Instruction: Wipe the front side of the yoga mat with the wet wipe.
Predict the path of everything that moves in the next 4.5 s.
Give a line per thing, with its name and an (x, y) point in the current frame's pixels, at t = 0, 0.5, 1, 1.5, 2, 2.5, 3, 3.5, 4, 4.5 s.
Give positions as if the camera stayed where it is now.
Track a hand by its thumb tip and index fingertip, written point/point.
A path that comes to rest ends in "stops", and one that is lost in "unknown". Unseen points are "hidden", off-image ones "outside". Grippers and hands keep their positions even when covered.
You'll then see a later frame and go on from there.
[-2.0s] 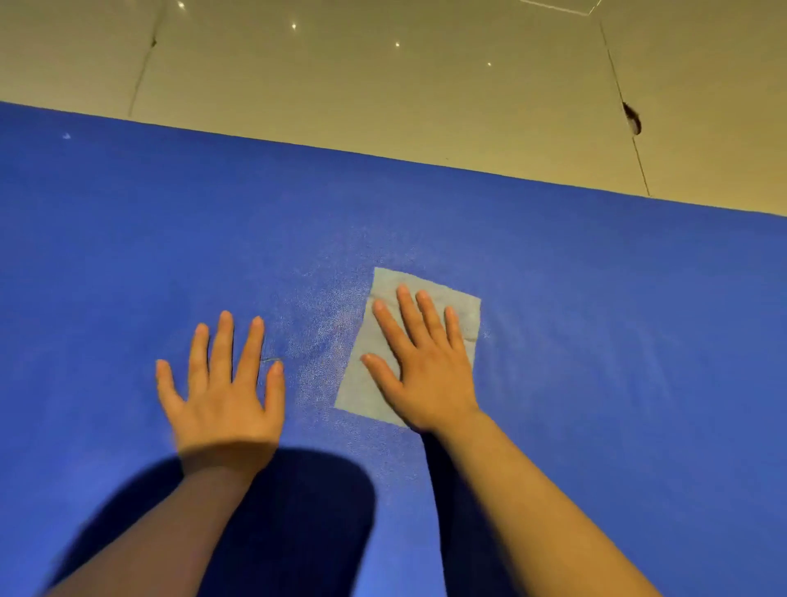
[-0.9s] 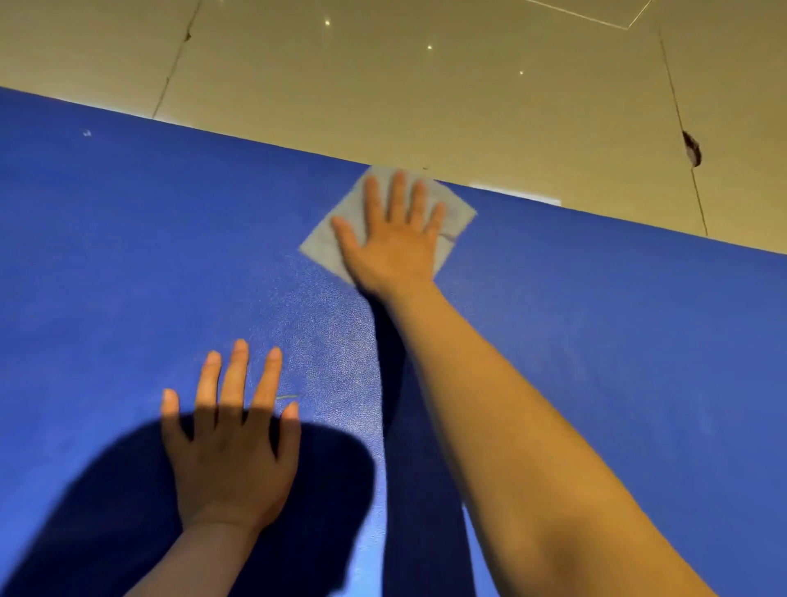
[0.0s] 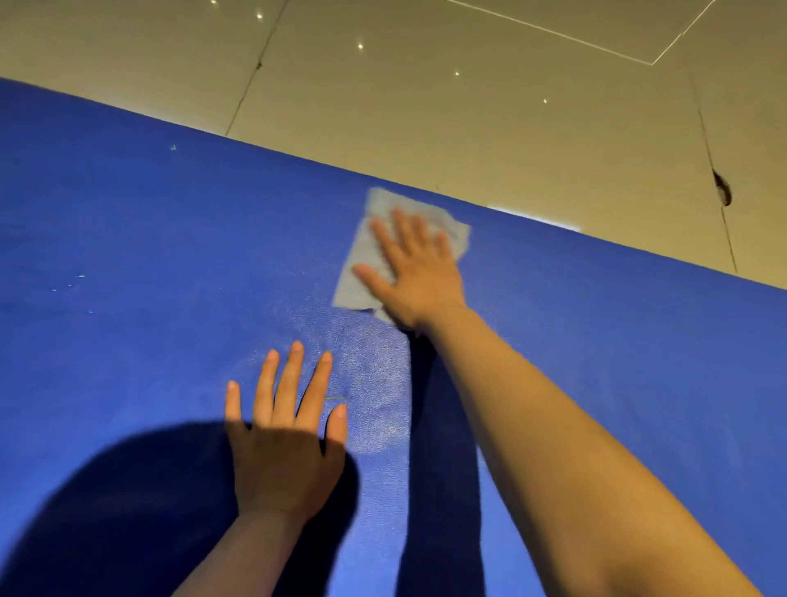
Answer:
white wet wipe: (401, 260) (341, 225) (477, 282) (322, 334) (353, 387) (506, 471) (245, 575) outside outside outside
left hand: (333, 403)/(321, 356) (95, 393)/(83, 353) (93, 394)/(82, 348) (83, 390)/(73, 344) (94, 392)/(81, 342) (102, 393)/(85, 341) outside outside outside outside
right hand: (365, 265)/(381, 217) (285, 226)/(312, 176) (434, 267)/(466, 237) (267, 347)/(294, 290) (295, 379)/(352, 328) (449, 455)/(495, 404) outside/(198, 533) outside/(432, 524) outside/(321, 591) outside

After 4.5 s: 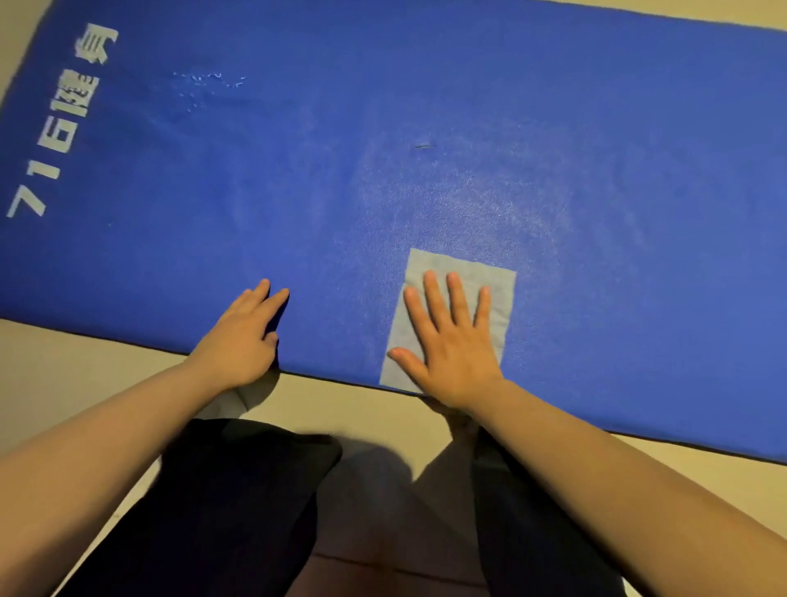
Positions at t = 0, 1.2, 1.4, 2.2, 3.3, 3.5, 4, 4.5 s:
white wet wipe: (450, 325) (502, 336) (492, 292) (496, 203) (571, 69) (431, 38) (641, 68) (451, 101)
left hand: (274, 330)/(281, 281) (321, 289)/(310, 255) (331, 264)/(318, 229) (340, 190)/(322, 162) (351, 163)/(303, 114) (355, 157)/(304, 112) (350, 154)/(305, 115) (355, 145)/(305, 116)
right hand: (394, 342)/(413, 295) (452, 348)/(465, 300) (451, 315)/(452, 267) (457, 218)/(467, 180) (534, 37)/(580, 31) (390, 31)/(416, 2) (595, 50)/(640, 38) (409, 104)/(426, 77)

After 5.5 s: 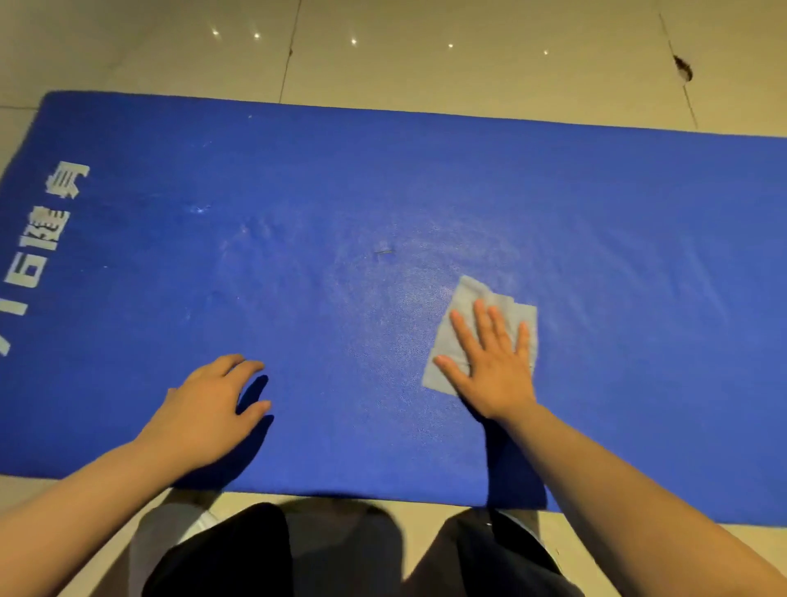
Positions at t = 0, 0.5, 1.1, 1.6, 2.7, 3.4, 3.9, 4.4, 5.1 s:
white wet wipe: (483, 341) (437, 420) (591, 458) (447, 431) (419, 431) outside (745, 543) (588, 507) (505, 426)
blue yoga mat with white lettering: (439, 286) (439, 286) (439, 286) (439, 286) (422, 274) (609, 293) (647, 308) (667, 318) (667, 318)
left hand: (270, 398)/(261, 358) (291, 451)/(269, 398) (283, 470)/(267, 411) (278, 488)/(263, 417) (139, 493)/(155, 416) (449, 558)/(428, 480) (513, 573)/(499, 500) (371, 495)/(392, 434) (335, 519)/(348, 449)
right hand: (443, 358)/(458, 310) (391, 439)/(395, 396) (551, 471)/(566, 412) (393, 464)/(405, 393) (465, 502)/(438, 498) outside (785, 576)/(765, 568) (599, 464)/(585, 469) (517, 440)/(514, 412)

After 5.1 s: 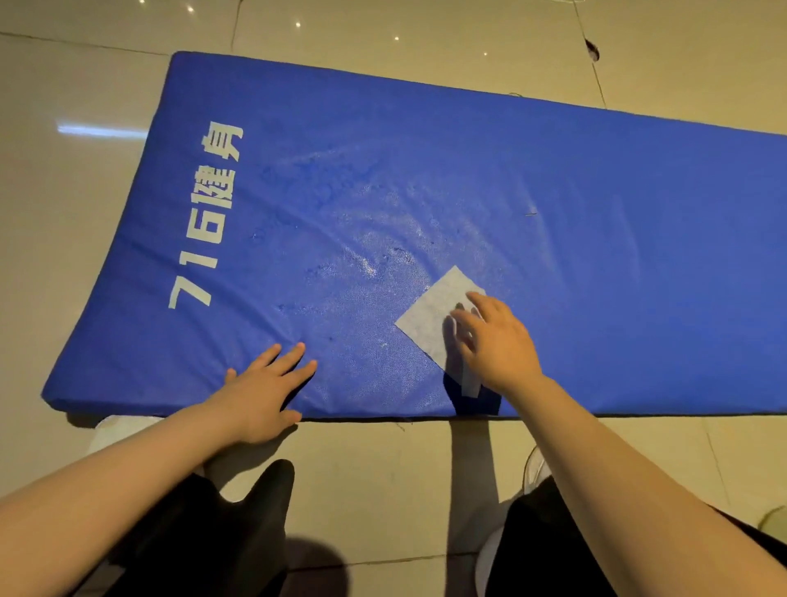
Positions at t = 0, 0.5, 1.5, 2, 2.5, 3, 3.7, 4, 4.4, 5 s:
white wet wipe: (451, 326) (477, 344) (531, 353) (483, 347) (382, 312) (459, 259) (430, 181) (466, 142) (400, 120) (447, 127)
left hand: (304, 412)/(313, 356) (316, 403)/(314, 357) (345, 356)/(324, 295) (340, 345)/(323, 292) (331, 226)/(315, 196) (335, 223)/(312, 195) (339, 187)/(321, 169) stops
right hand: (461, 334)/(458, 316) (504, 362)/(522, 367) (503, 332)/(523, 309) (451, 331)/(470, 306) (352, 312)/(351, 282) (428, 242)/(448, 226) (401, 163)/(421, 152) (436, 129)/(450, 109) (372, 104)/(386, 83) (425, 106)/(446, 92)

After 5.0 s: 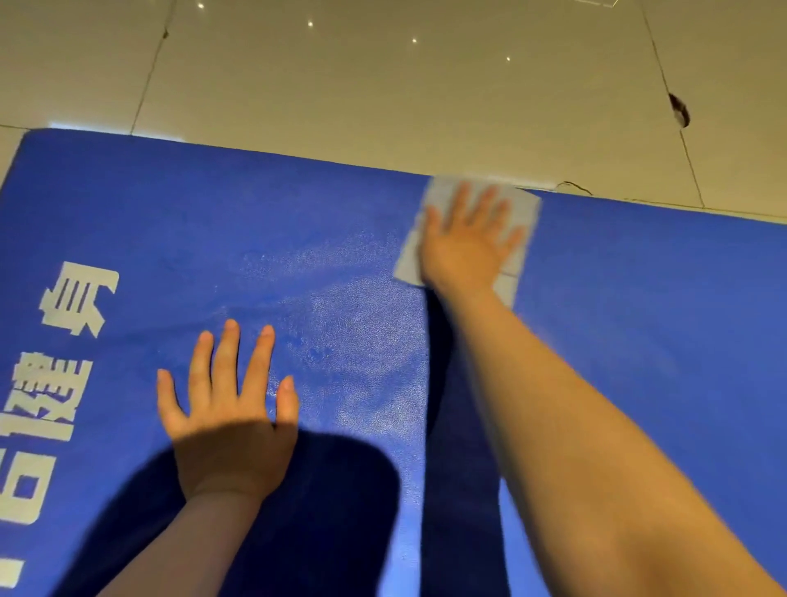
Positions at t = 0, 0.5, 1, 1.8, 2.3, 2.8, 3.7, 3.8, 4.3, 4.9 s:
white wet wipe: (469, 241) (539, 258) (330, 292) (345, 364) (454, 421) (555, 525) outside outside outside outside
left hand: (270, 373)/(254, 329) (267, 372)/(252, 329) (258, 369)/(239, 322) (267, 370)/(248, 327) (230, 467)/(224, 397) outside/(108, 521) outside outside outside outside
right hand: (435, 212)/(470, 186) (498, 241)/(531, 212) (280, 288)/(296, 238) (293, 362)/(309, 318) (407, 388)/(444, 349) (507, 496)/(544, 451) outside outside outside outside/(430, 581)

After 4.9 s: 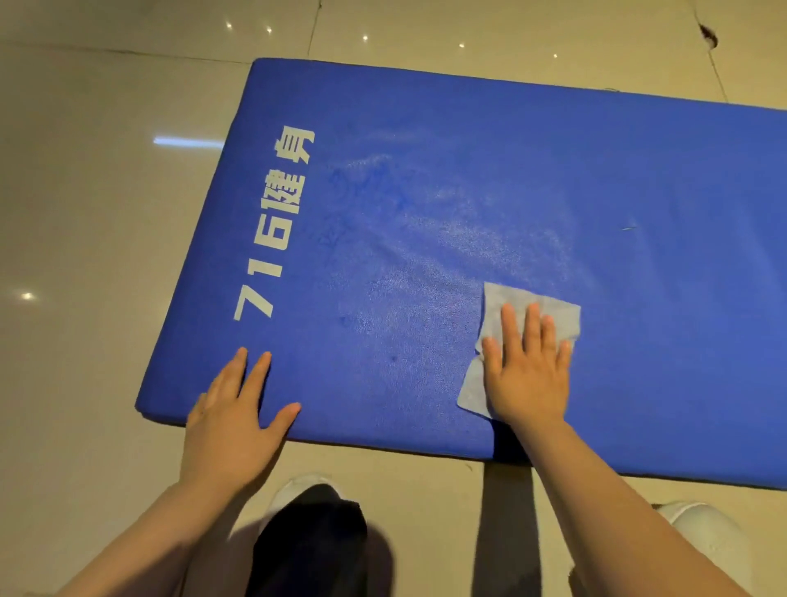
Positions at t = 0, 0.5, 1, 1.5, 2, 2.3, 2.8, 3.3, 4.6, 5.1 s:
white wet wipe: (520, 356) (427, 315) (515, 242) (563, 206) (437, 283) (562, 321) (380, 393) (362, 368) (209, 373) (328, 344)
left hand: (301, 395)/(263, 347) (347, 306)/(300, 255) (372, 233)/(309, 184) (374, 228)/(313, 183) (353, 239)/(304, 196) (314, 305)/(285, 271) (265, 379)/(254, 347) (395, 373)/(390, 346) (236, 346)/(213, 327) (360, 364)/(373, 323)
right hand: (491, 341)/(508, 307) (385, 312)/(393, 283) (480, 216)/(501, 203) (527, 191)/(551, 174) (395, 272)/(408, 244) (521, 303)/(545, 283) (333, 404)/(339, 361) (442, 319)/(447, 298) (449, 334)/(463, 305) (450, 333)/(463, 304)

